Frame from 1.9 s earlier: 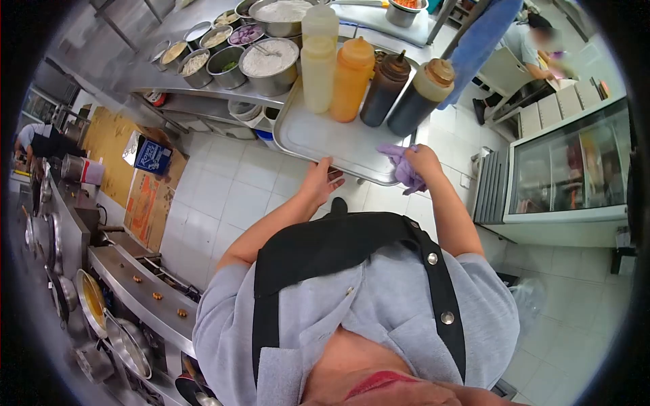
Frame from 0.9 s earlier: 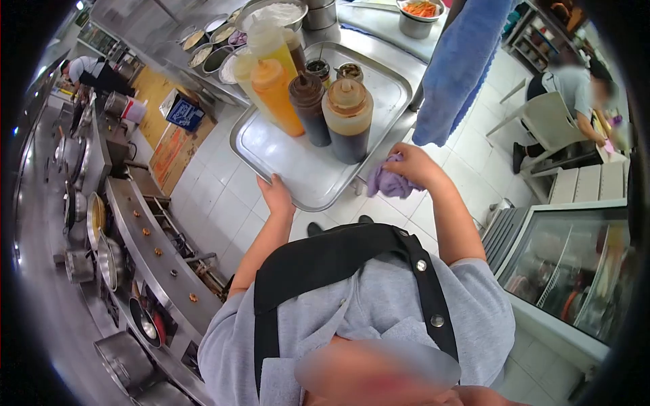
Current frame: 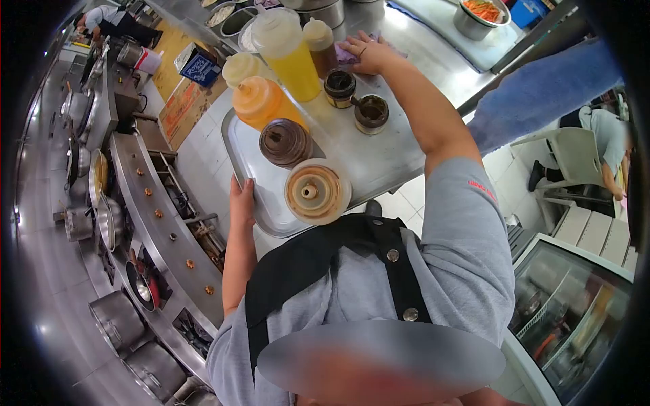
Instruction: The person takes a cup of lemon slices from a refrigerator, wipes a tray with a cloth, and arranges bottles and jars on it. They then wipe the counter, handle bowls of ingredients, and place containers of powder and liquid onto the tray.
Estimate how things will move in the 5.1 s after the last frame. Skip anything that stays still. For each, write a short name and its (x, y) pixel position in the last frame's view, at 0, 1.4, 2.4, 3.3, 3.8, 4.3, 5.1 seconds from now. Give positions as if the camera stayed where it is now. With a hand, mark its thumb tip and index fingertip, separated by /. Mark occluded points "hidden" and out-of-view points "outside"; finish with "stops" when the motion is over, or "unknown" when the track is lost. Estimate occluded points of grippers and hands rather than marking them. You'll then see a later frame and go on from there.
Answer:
purple cloth: (353, 49) (372, 67) (368, 52) (442, 149) (367, 56) (365, 53) (459, 225)
right hand: (355, 57)/(344, 42) (376, 84)/(363, 70) (371, 63)/(361, 58) (434, 135)/(430, 129) (375, 52)/(386, 46) (381, 50)/(386, 46) (453, 190)/(445, 187)

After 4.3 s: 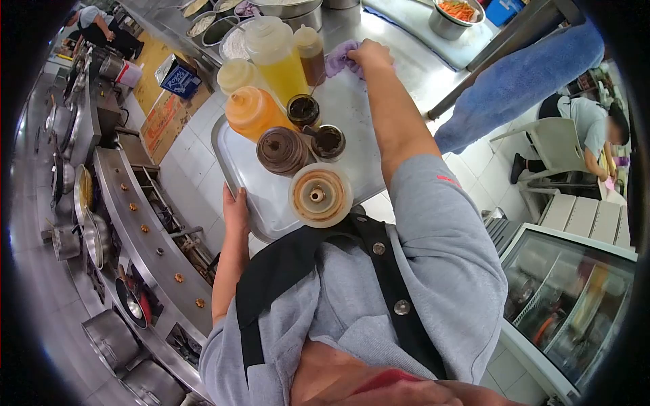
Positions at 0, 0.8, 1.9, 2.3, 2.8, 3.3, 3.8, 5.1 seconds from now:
purple cloth: (343, 59) (444, 218) (398, 74) (398, 56) stops
glass jar of brown paste with spoon: (327, 142) (327, 142) (327, 142) (331, 143) (359, 57) (336, 57) stops
dark paste jar with yellow label: (303, 112) (303, 112) (303, 112) (303, 112) (303, 112) (304, 110) (362, 69) (364, 61)
right hand: (359, 55)/(363, 51) (435, 185)/(427, 183) (407, 68)/(410, 48) (338, 162)/(331, 120) (359, 72)/(381, 46) (302, 129)/(315, 93) (350, 80)/(378, 59) (355, 73)/(381, 52)

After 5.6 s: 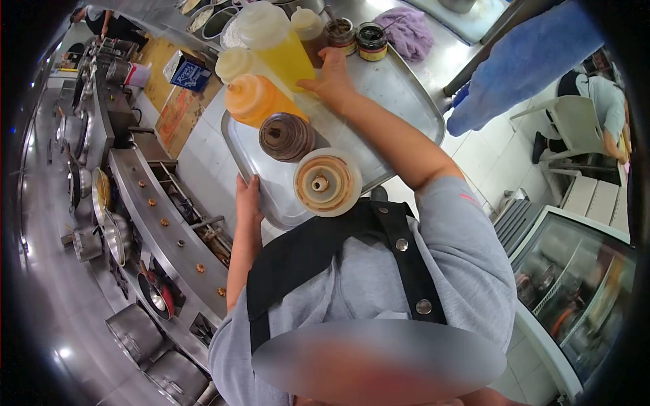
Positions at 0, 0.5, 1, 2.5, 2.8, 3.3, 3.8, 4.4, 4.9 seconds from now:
right hand: (302, 79)/(322, 56) (293, 100)/(306, 87) (292, 94)/(287, 88) (325, 72)/(329, 48) (329, 71)/(340, 48) (369, 59)/(384, 39) (364, 51)/(389, 27) (417, 91)/(426, 85) (425, 106)/(432, 110)

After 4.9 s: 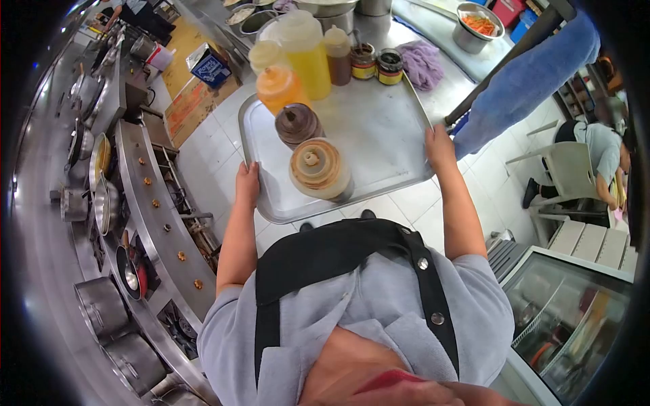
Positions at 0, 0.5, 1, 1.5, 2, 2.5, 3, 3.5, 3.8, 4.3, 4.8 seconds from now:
metal tray: (337, 137) (325, 148) (339, 138) (349, 129) (350, 127) (348, 124) (349, 126) (353, 121) (359, 116) (364, 111) (341, 112)
purple cloth: (421, 64) (421, 64) (421, 64) (421, 64) (421, 64) (412, 53) (439, 177) (423, 171) (423, 174) (432, 192) (281, 225)
left hand: (254, 163)/(254, 163) (244, 165)/(247, 164) (260, 157)/(260, 157) (267, 160)/(268, 161) (274, 162)/(272, 162) (274, 163)/(274, 163) (276, 167)/(277, 167) (288, 165)/(286, 163) (306, 157)/(302, 152) (323, 152)/(318, 139) (266, 157)/(275, 133)
right hand: (427, 129)/(433, 135) (417, 150)/(421, 159) (438, 133)/(440, 137) (433, 141)/(451, 136) (418, 121)/(418, 114) (414, 60)/(425, 55) (441, 157)/(439, 148) (422, 155)/(430, 137) (424, 159)/(429, 139) (427, 178)/(429, 171) (267, 208)/(277, 201)

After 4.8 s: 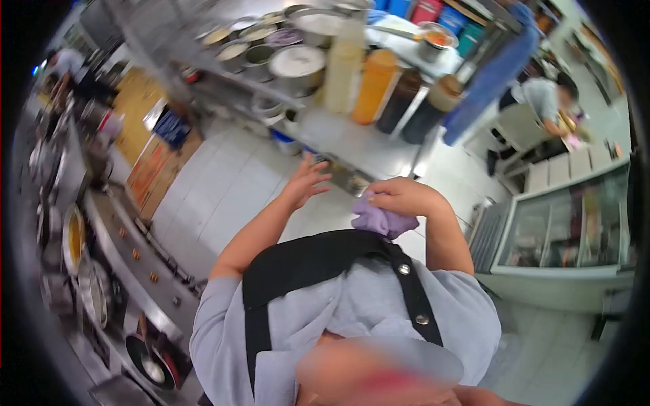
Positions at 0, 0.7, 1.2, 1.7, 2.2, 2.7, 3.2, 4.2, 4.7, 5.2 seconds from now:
purple cloth: (382, 216) (236, 166) (174, 99) (185, 85) (205, 76) (193, 79) (188, 75) (288, 95) (262, 105) (214, 93)
small steel cup of white seasoning with spoon: hidden (206, 36) (206, 36) (206, 36) (221, 25) (264, 12) stops
large steel container of white powder with spoon: (299, 68) (299, 68) (299, 68) (299, 68) (299, 68) (299, 68) (299, 68) (294, 62) (276, 75) (240, 71)
left hand: (320, 174)/(310, 155) (201, 176)/(207, 181) (150, 151)/(152, 151) (183, 43)/(184, 44) (213, 24)/(217, 22) (257, 9)/(262, 9) outside/(213, 3) (262, 65)/(275, 64) (255, 70)/(258, 72) (230, 69)/(235, 69)
right hand: (373, 202)/(368, 198) (222, 171)/(228, 174) (167, 92)/(165, 95) (183, 77)/(181, 85) (206, 65)/(202, 71) (194, 73)/(203, 71) (195, 67)/(205, 57) (288, 75)/(292, 80) (262, 90)/(274, 81) (221, 83)/(230, 68)

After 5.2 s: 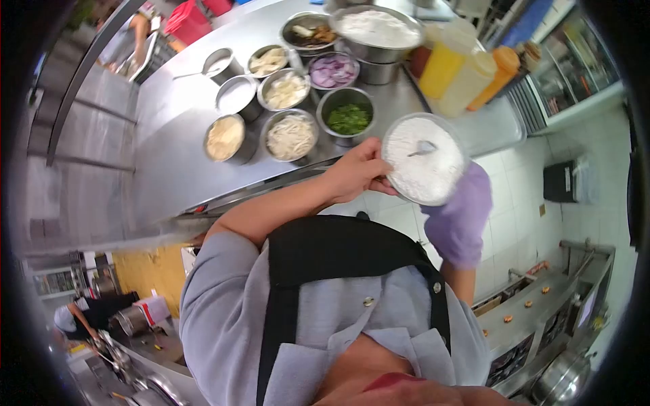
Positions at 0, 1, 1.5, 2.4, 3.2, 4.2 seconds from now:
purple cloth: (459, 213) (180, 209) (186, 205) (174, 175) (182, 161) (220, 231)
large steel container of white powder with spoon: (424, 159) (161, 186) (163, 179) (156, 186) (168, 180) (180, 141)
left hand: (391, 166)/(388, 159) (157, 198)/(154, 197) (160, 198)/(158, 195) (142, 185)/(151, 179) (149, 177)/(154, 170) (163, 145)/(170, 136)
right hand: (439, 195)/(449, 171) (172, 195)/(168, 181) (176, 186)/(177, 175) (158, 171)/(160, 164) (166, 166)/(162, 160) (210, 223)/(204, 202)

